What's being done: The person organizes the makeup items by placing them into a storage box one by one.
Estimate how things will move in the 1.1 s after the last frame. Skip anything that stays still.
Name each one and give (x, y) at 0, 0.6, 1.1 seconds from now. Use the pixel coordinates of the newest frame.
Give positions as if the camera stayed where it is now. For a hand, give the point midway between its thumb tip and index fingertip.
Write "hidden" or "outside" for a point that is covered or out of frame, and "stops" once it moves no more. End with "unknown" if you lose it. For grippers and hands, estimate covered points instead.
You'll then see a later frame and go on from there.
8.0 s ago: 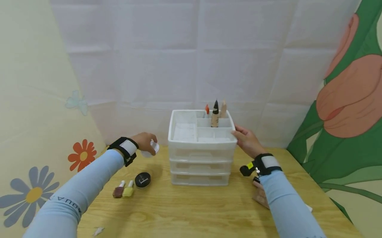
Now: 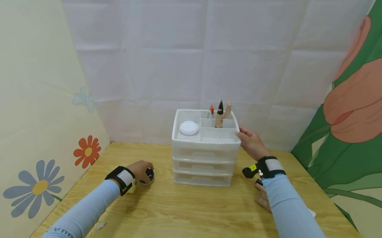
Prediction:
round powder jar with dark lid: (147, 175) (148, 167) (154, 159)
left hand: (159, 176) (161, 169) (167, 161)

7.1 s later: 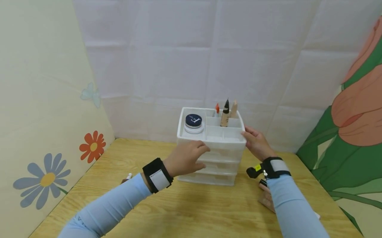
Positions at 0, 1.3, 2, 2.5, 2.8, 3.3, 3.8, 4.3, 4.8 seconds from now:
clear plastic drawer: (211, 152) (209, 151) (210, 151) (210, 152) (210, 154) (210, 160) (212, 166) (213, 170) (213, 173)
left hand: (215, 159) (222, 152) (223, 152) (223, 155) (223, 158) (223, 166) (227, 175) (228, 182) (227, 186)

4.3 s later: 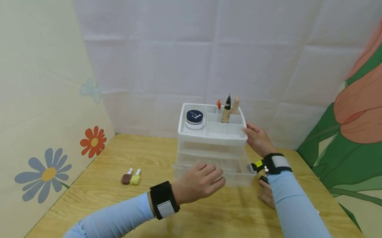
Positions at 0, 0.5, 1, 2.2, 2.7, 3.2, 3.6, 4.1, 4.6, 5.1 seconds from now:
left hand: (229, 179) (228, 182) (226, 183) (189, 166) (160, 154) (142, 167) (138, 178) stops

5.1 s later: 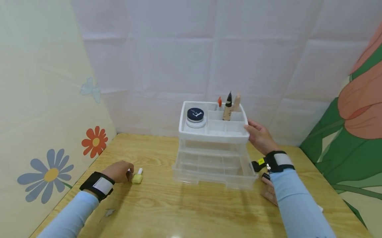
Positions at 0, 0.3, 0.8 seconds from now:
dark red nail polish bottle: (129, 174) (131, 168) (149, 157)
left hand: (137, 178) (137, 170) (154, 159)

